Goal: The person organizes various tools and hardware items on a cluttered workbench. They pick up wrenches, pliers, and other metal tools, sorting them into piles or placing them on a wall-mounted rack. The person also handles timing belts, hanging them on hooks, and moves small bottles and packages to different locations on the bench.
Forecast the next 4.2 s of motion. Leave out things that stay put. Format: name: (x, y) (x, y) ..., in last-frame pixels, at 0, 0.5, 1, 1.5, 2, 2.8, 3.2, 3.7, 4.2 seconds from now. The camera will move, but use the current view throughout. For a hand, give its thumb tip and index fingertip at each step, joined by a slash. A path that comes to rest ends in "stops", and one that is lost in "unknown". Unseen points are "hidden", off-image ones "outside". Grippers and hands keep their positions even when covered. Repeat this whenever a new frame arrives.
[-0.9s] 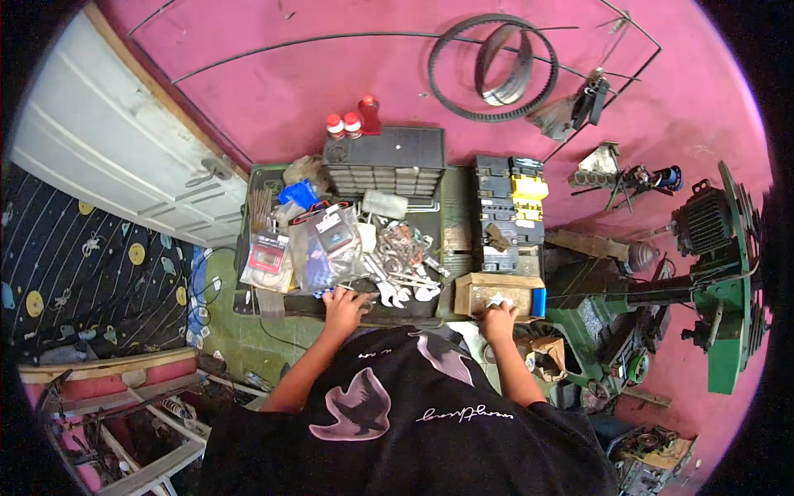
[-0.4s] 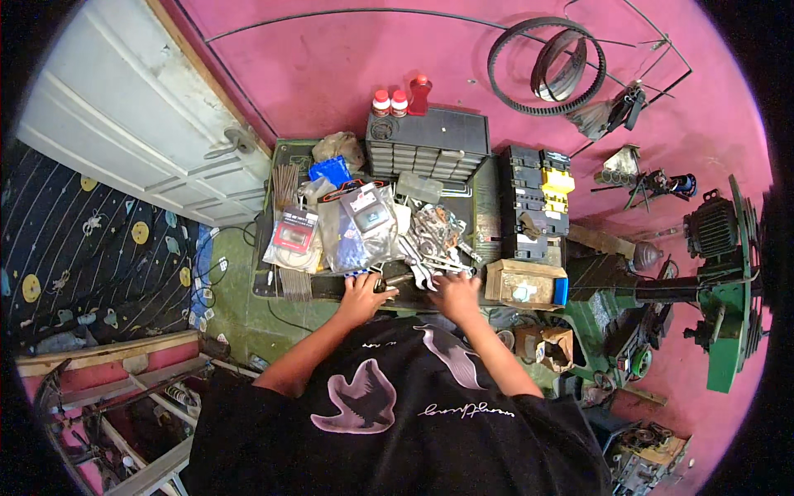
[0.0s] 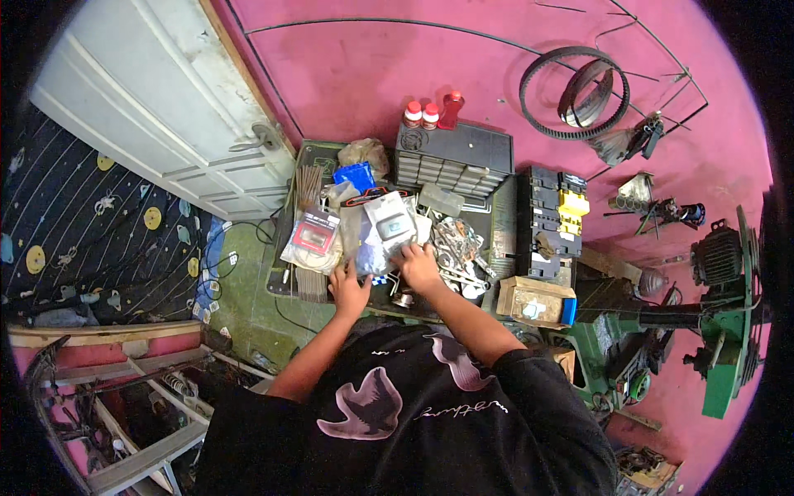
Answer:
clear plastic bag of packaged parts: (380, 231) (435, 240) (444, 235) (444, 235) (444, 235) (444, 235) (444, 235) (434, 233) (445, 234)
long blue package with checkered end: (355, 182) (368, 223) (399, 230) (421, 220) (440, 235) (425, 244) (393, 239) (357, 218) (357, 218)
beige translucent plastic sleeve: (339, 198) (339, 198) (373, 226) (359, 215) stops
left hand: (371, 276)/(354, 257) (379, 268)/(363, 247) (398, 276)/(397, 260) (389, 277)/(381, 257) (421, 314)/(417, 301) (389, 288)/(385, 271) (377, 254)/(370, 251) (400, 245)/(389, 235) (415, 219)/(408, 213)
right hand: (406, 268)/(397, 257) (475, 262)/(472, 253) (418, 282)/(421, 249) (460, 262)/(467, 250) (477, 279)/(493, 266) (458, 290)/(464, 279) (405, 274)/(402, 263) (438, 218)/(451, 204) (449, 216)/(467, 203)

